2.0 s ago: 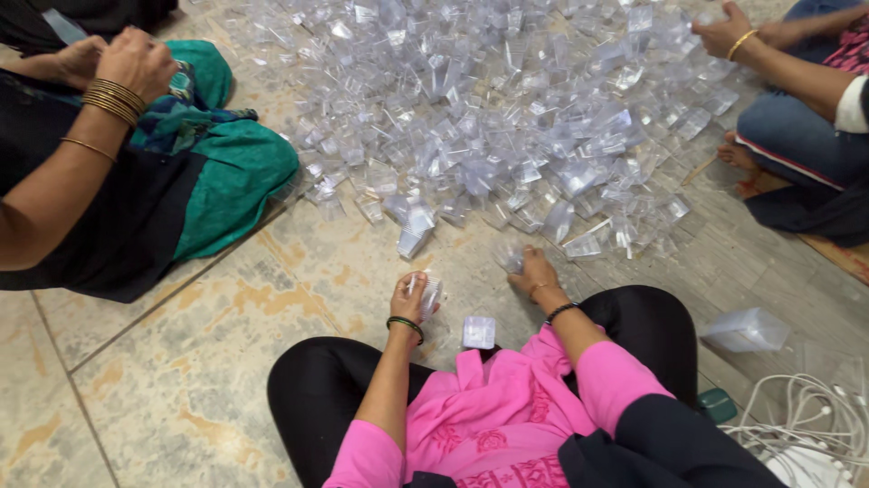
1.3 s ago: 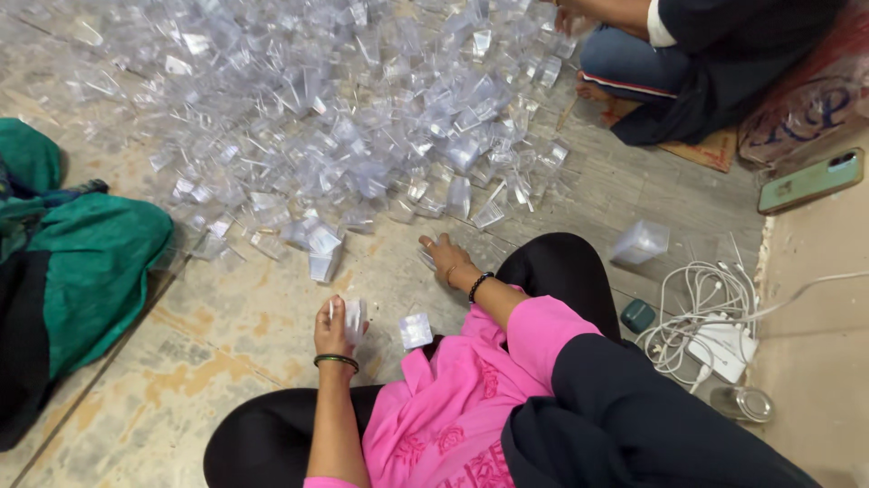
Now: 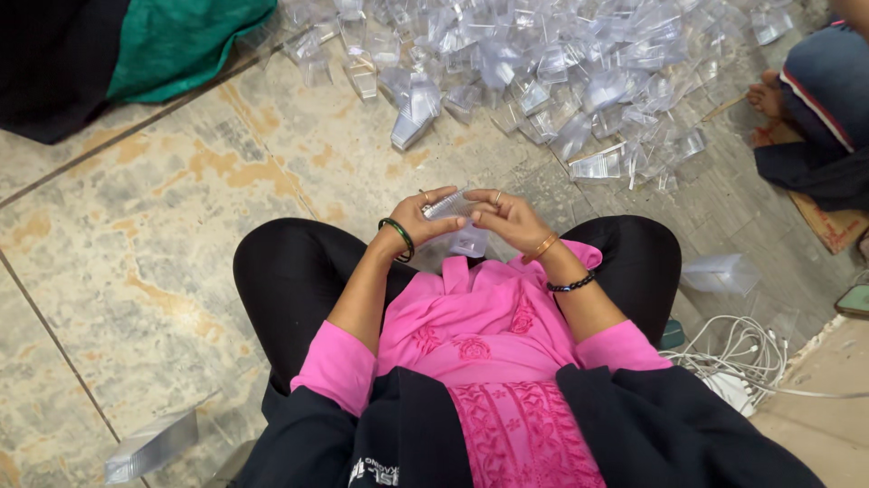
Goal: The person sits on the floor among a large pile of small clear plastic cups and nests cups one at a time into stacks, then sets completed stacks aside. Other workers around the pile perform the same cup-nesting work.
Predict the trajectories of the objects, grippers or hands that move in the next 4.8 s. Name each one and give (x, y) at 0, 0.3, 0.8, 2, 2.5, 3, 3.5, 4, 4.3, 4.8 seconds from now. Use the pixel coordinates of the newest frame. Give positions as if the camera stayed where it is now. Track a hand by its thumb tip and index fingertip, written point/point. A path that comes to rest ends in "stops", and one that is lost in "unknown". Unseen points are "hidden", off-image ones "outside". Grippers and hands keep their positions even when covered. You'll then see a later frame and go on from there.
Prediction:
short stack of clear plastic cups: (447, 209) (452, 213) (442, 224) (416, 207) (435, 212) (427, 222) (401, 193) (440, 204) (440, 203) (507, 167)
left hand: (460, 224)/(454, 192) (467, 223)/(458, 197) (452, 201)/(454, 197) (432, 190)/(422, 172) (447, 219)/(444, 194) (435, 195)/(438, 206) (386, 159)/(410, 167) (444, 197)/(441, 174) (446, 193)/(443, 171) (447, 258)/(461, 205)
right hand: (477, 217)/(469, 200) (472, 218)/(470, 216) (489, 211)/(489, 196) (466, 223)/(470, 202) (450, 221)/(443, 218) (468, 206)/(462, 192) (487, 228)/(483, 211) (475, 196)/(474, 174) (450, 209)/(445, 192) (490, 190)/(490, 173)

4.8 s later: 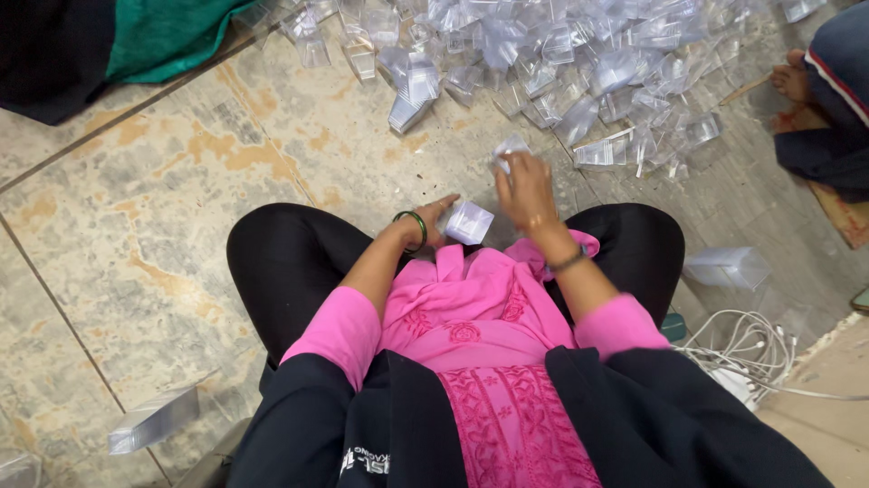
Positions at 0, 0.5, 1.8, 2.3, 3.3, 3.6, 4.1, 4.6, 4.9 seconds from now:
tall stack of clear plastic cups: (466, 224) (481, 192) (465, 266) (252, 165) (188, 352) (172, 399) stops
short stack of clear plastic cups: (511, 153) (506, 150) (506, 150) (506, 150) (454, 177) (442, 203) (439, 208) (394, 178) (401, 184)
left hand: (448, 246)/(464, 192) (439, 169)/(447, 176) (427, 230)/(440, 211) (265, 131)/(225, 93) (419, 173)/(397, 133) (440, 202)/(441, 177) (447, 215)/(444, 189) (399, 155)/(398, 153) (404, 160)/(398, 156)
right hand: (493, 177)/(493, 159) (504, 184)/(502, 171) (470, 233)/(464, 210) (466, 188)/(473, 157) (443, 186)/(462, 145) (447, 209)/(448, 184) (451, 214)/(445, 208) (460, 211)/(465, 207) (465, 110)/(474, 99)

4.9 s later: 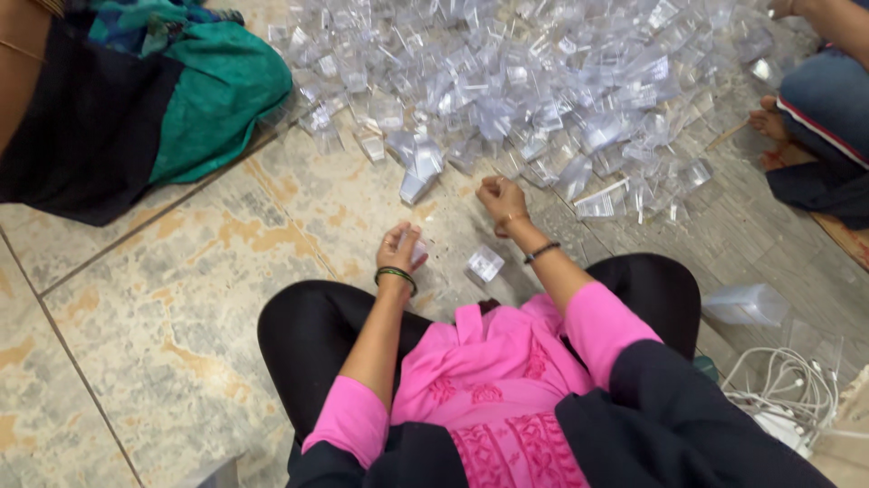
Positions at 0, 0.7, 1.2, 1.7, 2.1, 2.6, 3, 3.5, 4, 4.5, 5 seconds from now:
short stack of clear plastic cups: (414, 251) (447, 267) (461, 246) (450, 261) (465, 251) (466, 253) (462, 255) (456, 268) (461, 266) (462, 259) (456, 259)
left hand: (415, 227)/(409, 224) (438, 231)/(456, 248) (470, 257)/(454, 249) (459, 249)/(455, 242) (467, 262)/(461, 243) (466, 263)/(460, 247) (465, 263)/(458, 249) (462, 260)/(457, 237) (466, 261)/(468, 242) (462, 259)/(456, 255) (468, 263)/(463, 251)
right hand: (468, 178)/(475, 167) (476, 239)/(475, 223) (480, 254)/(478, 235) (493, 241)/(487, 233) (489, 253)/(486, 241) (490, 256)/(485, 247) (488, 250)/(487, 244) (474, 262)/(472, 254) (468, 267)/(466, 261) (483, 250)/(475, 244) (485, 256)/(481, 249)

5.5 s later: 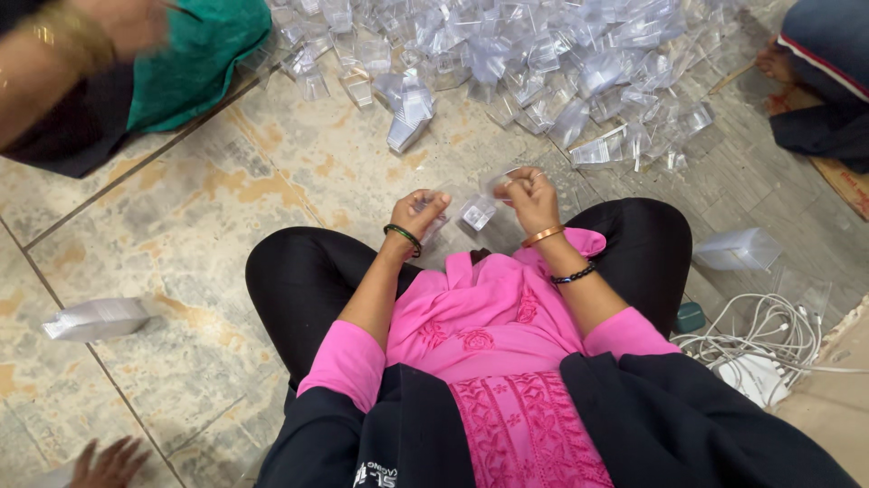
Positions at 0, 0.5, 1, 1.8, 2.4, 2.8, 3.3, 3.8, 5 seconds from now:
short stack of clear plastic cups: (430, 220) (418, 234) (404, 219) (453, 221) (466, 217) (458, 214) hidden hidden hidden
tall stack of clear plastic cups: (477, 214) (477, 214) (477, 214) (488, 206) (490, 238) (491, 262) (474, 217) (457, 218) (457, 218)
clear plastic cup: (504, 184) (577, 229) (732, 252) hidden hidden hidden hidden hidden hidden
left hand: (447, 197)/(445, 197) (405, 192)/(430, 204) (407, 203)/(407, 193) (454, 227)/(453, 196) (477, 229)/(467, 197) (483, 225)/(456, 189) (461, 194)/(448, 187) (438, 193)/(427, 186) (415, 177)/(445, 185)
right hand: (506, 179)/(508, 171) (594, 198)/(583, 200) (740, 267)/(754, 253) (502, 203)/(497, 181) (481, 230)/(480, 203) (484, 244)/(477, 218) (468, 217)/(476, 218) (465, 164)/(462, 154) (492, 165)/(483, 170)

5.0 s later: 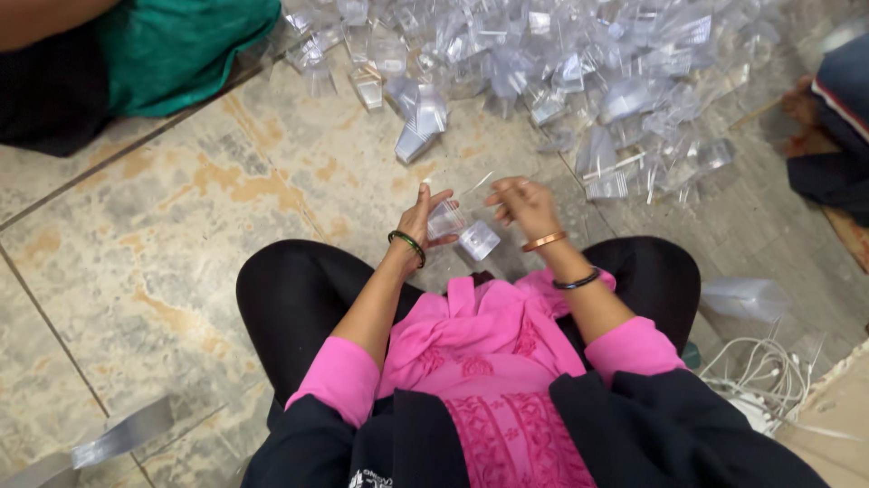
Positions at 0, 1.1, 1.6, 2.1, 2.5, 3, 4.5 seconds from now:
small bunch of clear plastic cups: (443, 221) (450, 226) (438, 223) (426, 222) (419, 213) (429, 223) (458, 217)
left hand: (420, 185)/(449, 193) (441, 190)/(460, 211) (463, 234)/(458, 213) (447, 219)/(437, 208) (420, 198)/(413, 190) (439, 203)/(424, 193) (476, 225)/(470, 203)
right hand: (500, 181)/(490, 184) (467, 224)/(463, 212) (454, 261)/(451, 254) (546, 145)/(543, 143) (464, 113)/(467, 111) (484, 81)/(501, 80) (482, 224)/(483, 222)

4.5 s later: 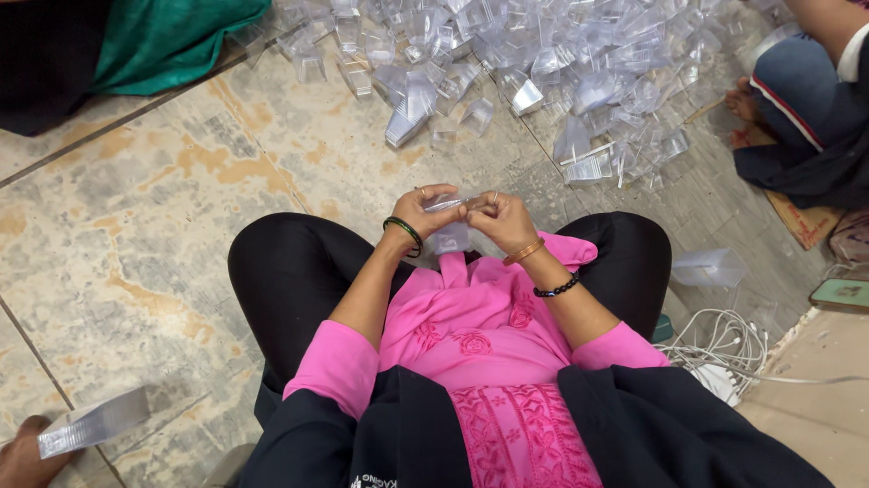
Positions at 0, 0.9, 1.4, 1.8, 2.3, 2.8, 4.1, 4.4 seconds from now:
tall stack of clear plastic cups: (449, 237) (449, 237) (449, 237) (449, 237) (449, 237) (449, 237) (450, 202) (450, 201)
small bunch of clear plastic cups: (444, 206) (433, 196) (439, 196) (442, 201) (457, 191) (461, 183) hidden hidden
left hand: (462, 212)/(455, 193) (438, 203)/(438, 176) (445, 201)/(442, 173) (456, 212)/(452, 181) (444, 198)/(442, 193) (443, 207)/(436, 175) (415, 218)/(406, 178) (412, 227)/(399, 187)
right hand: (467, 212)/(468, 210) (457, 204)/(451, 186) (463, 206)/(459, 202) (463, 214)/(460, 206) (468, 212)/(464, 192) (475, 196)/(473, 182) (464, 213)/(459, 186) (466, 214)/(461, 180)

